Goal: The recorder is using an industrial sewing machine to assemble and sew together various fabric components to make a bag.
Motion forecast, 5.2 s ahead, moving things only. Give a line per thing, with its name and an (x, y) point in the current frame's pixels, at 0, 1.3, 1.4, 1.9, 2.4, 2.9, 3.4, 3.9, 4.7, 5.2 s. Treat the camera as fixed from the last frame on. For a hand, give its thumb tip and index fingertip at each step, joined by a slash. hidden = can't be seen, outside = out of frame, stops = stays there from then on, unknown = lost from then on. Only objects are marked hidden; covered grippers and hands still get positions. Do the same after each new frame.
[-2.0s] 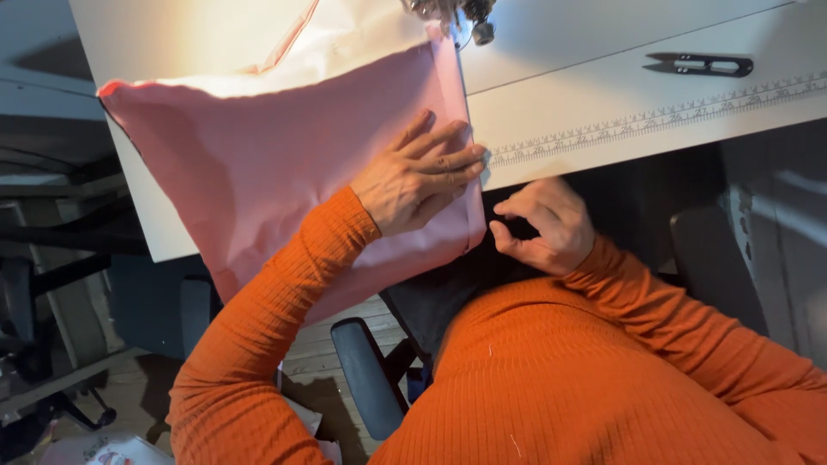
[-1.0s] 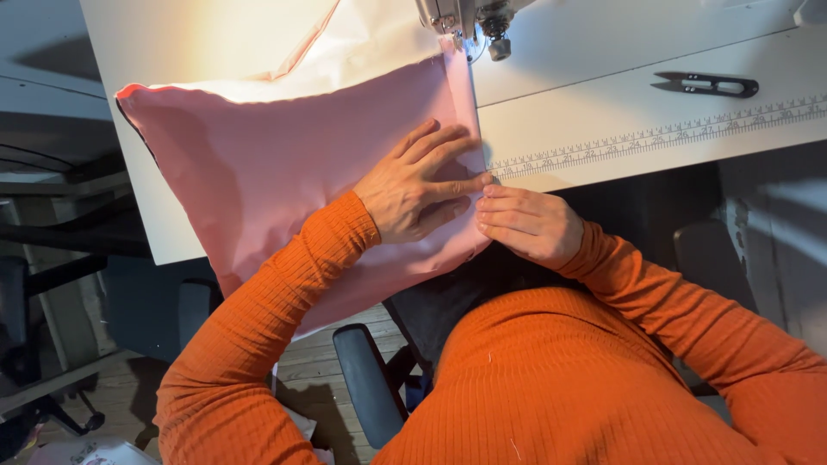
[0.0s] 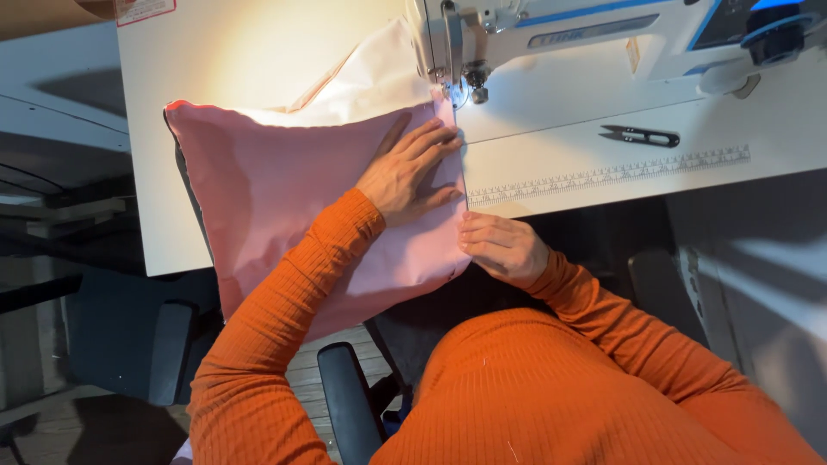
pink, gray and black fabric bag: (320, 194) (318, 180) (319, 175) (317, 159) (317, 146) (320, 134) (322, 123) (321, 112) (327, 92) (316, 95)
left hand: (455, 191)/(456, 138) (451, 177)/(445, 136) (451, 171)/(438, 129) (451, 157)/(431, 106) (449, 144)/(429, 88) (451, 133)/(432, 67) (452, 135)/(437, 53) (451, 131)/(436, 43) (446, 117)/(438, 35) (422, 134)/(404, 42)
right hand: (469, 249)/(465, 243) (469, 243)/(457, 223) (468, 244)/(456, 220) (459, 241)/(456, 207) (457, 231)/(455, 193) (451, 226)/(455, 184) (442, 226)/(457, 172) (438, 228)/(456, 167) (434, 220)/(458, 160) (489, 193)/(485, 166)

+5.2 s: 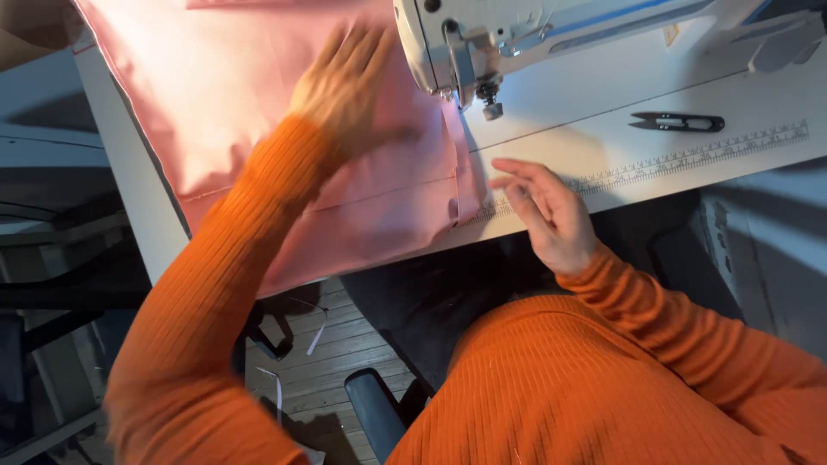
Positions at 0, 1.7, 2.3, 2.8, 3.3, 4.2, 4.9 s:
pink, gray and black fabric bag: (284, 110) (357, 146) (316, 181) (329, 168) (326, 180) (314, 195) (324, 184)
left hand: (417, 139)/(381, 30) (271, 107)/(198, 111) (428, 247)/(425, 206) (456, 207)/(444, 170) (461, 208)/(456, 176) (460, 203)/(469, 134) (461, 201)/(474, 141)
right hand: (505, 200)/(495, 168) (485, 174)/(461, 179) (486, 192)/(469, 199) (480, 196)/(483, 206) (488, 203)/(487, 215) (472, 211)/(479, 219) (486, 217)/(482, 224)

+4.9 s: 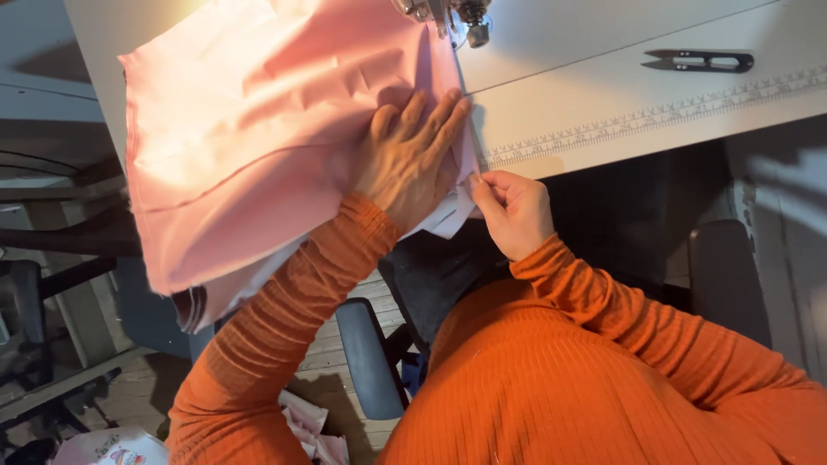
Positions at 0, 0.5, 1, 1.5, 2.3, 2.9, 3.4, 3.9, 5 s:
pink, gray and black fabric bag: (295, 139) (284, 140) (271, 145) (264, 147) (276, 129) (272, 121) (268, 121) (257, 119) (266, 98)
left hand: (443, 163)/(458, 94) (436, 172)/(455, 100) (439, 170)/(452, 107) (451, 153)/(442, 98) (437, 160)/(445, 110) (435, 158)/(446, 118) (435, 150)/(440, 116) (430, 131)/(432, 92) (429, 76)/(426, 36)
right hand: (471, 182)/(468, 189) (475, 194)/(467, 174) (482, 205)/(472, 190) (475, 204)/(464, 191) (476, 199)/(464, 178) (467, 200)/(462, 167) (457, 211)/(454, 163) (444, 210)/(439, 142) (439, 176)/(438, 93)

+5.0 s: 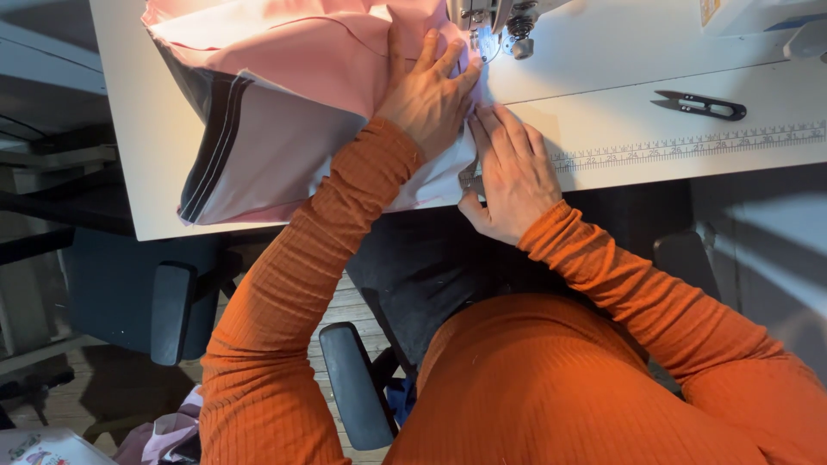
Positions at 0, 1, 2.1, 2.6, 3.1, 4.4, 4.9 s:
pink, gray and black fabric bag: (317, 97) (324, 72) (310, 86) (430, 103) (378, 114) (353, 139) (354, 130)
left hand: (467, 102)/(471, 65) (471, 71)/(467, 52) (221, 134)/(215, 129) unknown
right hand: (469, 194)/(481, 119) (469, 167)/(483, 92) (471, 177)/(467, 170) (546, 167)/(525, 169) (527, 196)/(508, 193) (516, 222)/(521, 193) (529, 224)/(530, 201)

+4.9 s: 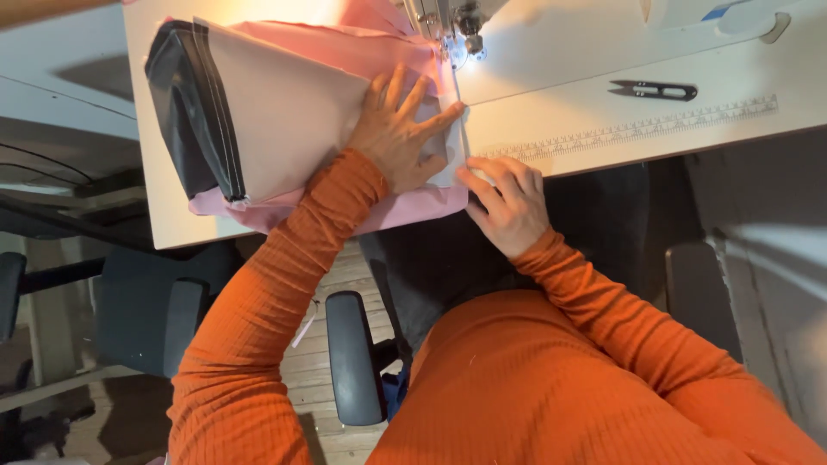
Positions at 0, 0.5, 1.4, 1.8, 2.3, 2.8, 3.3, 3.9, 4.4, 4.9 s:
pink, gray and black fabric bag: (308, 119) (314, 126) (312, 144) (316, 146) (311, 145) (309, 141) (308, 142) (311, 150) (304, 133) (307, 123)
left hand: (441, 160)/(460, 103) (452, 128)/(452, 103) (442, 127)/(444, 93) (441, 117)/(435, 91) (436, 109)/(424, 99) (434, 108)/(426, 106) (436, 103)/(425, 104) (434, 109)/(439, 95) (438, 127)/(443, 99) (441, 133)/(449, 110)
right hand: (472, 200)/(464, 175) (468, 195)/(457, 183) (465, 204)/(453, 190) (470, 202)/(453, 188) (476, 203)/(454, 184) (462, 213)/(451, 199) (468, 209)/(455, 202) (467, 217)/(454, 206) (448, 216)/(450, 200) (465, 104)/(452, 77)

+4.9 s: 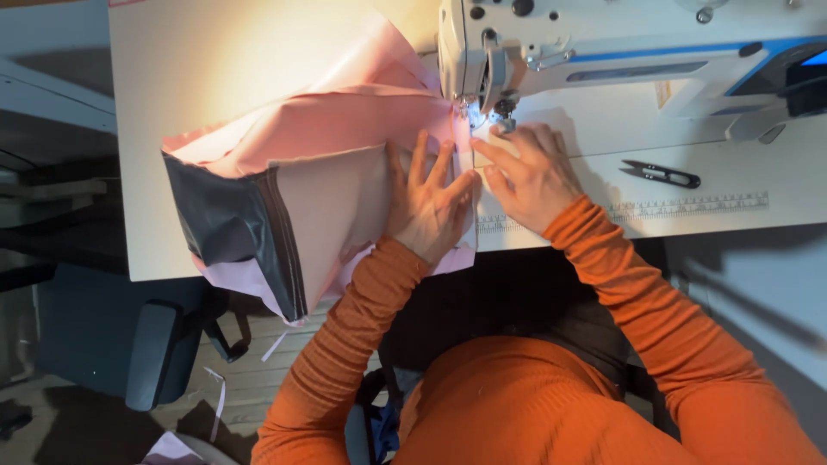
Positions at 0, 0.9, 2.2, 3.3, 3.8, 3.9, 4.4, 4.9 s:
pink, gray and black fabric bag: (323, 181) (335, 179) (331, 150) (332, 144) (332, 143) (331, 141) (353, 164) (346, 184)
left hand: (462, 199)/(471, 176) (470, 192)/(472, 173) (467, 183)/(472, 157) (472, 169)/(469, 152) (474, 173)/(475, 152) (473, 174)/(473, 152) (348, 336)/(332, 328) (204, 262)/(200, 254)
right hand: (489, 173)/(478, 145) (464, 216)/(479, 149) (464, 195)/(480, 134) (686, 196)/(716, 173) (679, 201)/(710, 178) (665, 203)/(698, 179) (481, 273)/(471, 244) (490, 249)/(487, 231)

